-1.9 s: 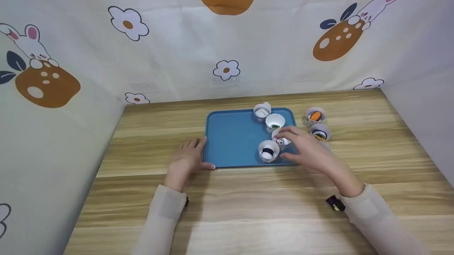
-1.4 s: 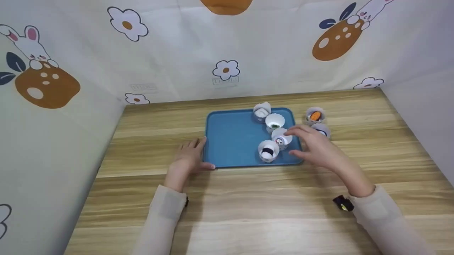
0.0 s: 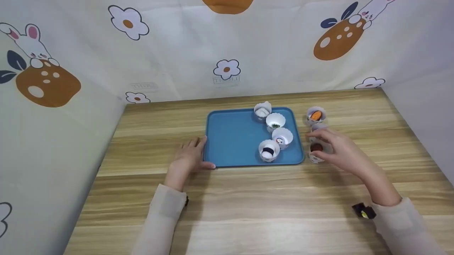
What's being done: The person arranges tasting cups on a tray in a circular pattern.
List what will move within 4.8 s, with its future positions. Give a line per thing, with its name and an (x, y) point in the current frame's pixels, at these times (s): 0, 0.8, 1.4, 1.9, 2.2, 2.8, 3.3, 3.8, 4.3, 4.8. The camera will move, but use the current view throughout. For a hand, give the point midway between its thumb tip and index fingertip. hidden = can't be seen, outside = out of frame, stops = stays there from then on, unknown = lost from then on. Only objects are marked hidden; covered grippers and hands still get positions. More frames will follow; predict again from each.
paper cup with red roe sushi: (318, 152) (318, 152) (318, 152) (319, 151) (318, 152) (317, 153) (319, 153) (318, 154) (314, 150) (299, 143)
right hand: (307, 147) (326, 149) (322, 151) (320, 153) (315, 154) (314, 155) (315, 156) (315, 157) (311, 152) (295, 145)

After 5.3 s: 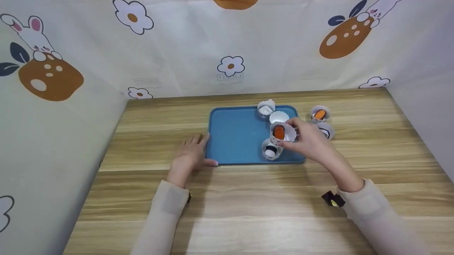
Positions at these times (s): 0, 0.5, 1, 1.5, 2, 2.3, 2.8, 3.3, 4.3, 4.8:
paper cup with red roe sushi: (282, 134) (264, 133) (252, 136) (251, 143) stops
right hand: (279, 137) (259, 136) (248, 139) (248, 146) (249, 148) (249, 148) (263, 137) (291, 126) (328, 120) (327, 125)

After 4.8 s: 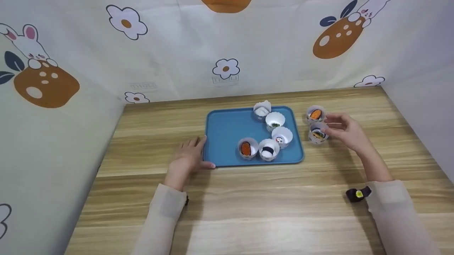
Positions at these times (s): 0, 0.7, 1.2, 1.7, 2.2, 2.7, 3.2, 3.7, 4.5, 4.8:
paper cup with yellow-topped sushi roll: (319, 133) (319, 133) (318, 133) (318, 133) (317, 134) (317, 133) (317, 130) (313, 126) (307, 120) (302, 118)
right hand: (323, 124) (317, 132) (315, 134) (316, 135) (315, 134) (316, 133) (314, 131) (311, 127) (305, 120) (300, 118)

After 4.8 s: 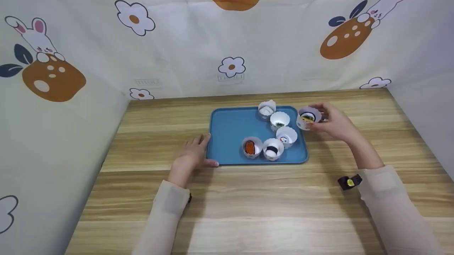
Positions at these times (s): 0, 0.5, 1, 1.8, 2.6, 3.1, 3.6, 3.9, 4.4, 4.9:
paper cup with yellow-topped sushi roll: (308, 118) (299, 115) (288, 113) (260, 118) (243, 126) (241, 130) stops
right hand: (305, 118) (296, 115) (284, 114) (257, 119) (239, 125) (237, 129) (239, 130) (244, 124) (254, 116) (267, 107)

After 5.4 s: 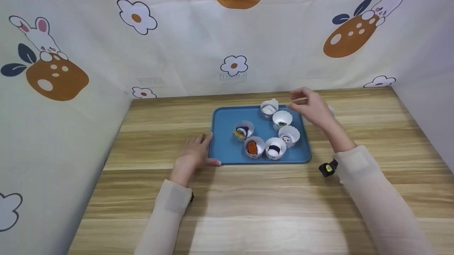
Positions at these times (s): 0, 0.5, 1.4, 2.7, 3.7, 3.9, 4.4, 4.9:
paper cup with orange salmon sushi: (331, 112) (331, 112) (331, 112) (323, 115) (321, 111) (320, 109) (311, 104) (296, 100)
right hand: (286, 102) (305, 97) (327, 98) (320, 114) (318, 110) (316, 108) (308, 103) (294, 100)

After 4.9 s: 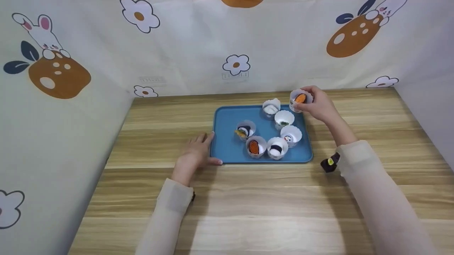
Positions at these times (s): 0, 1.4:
paper cup with orange salmon sushi: (300, 100) (255, 103)
right hand: (296, 100) (251, 105)

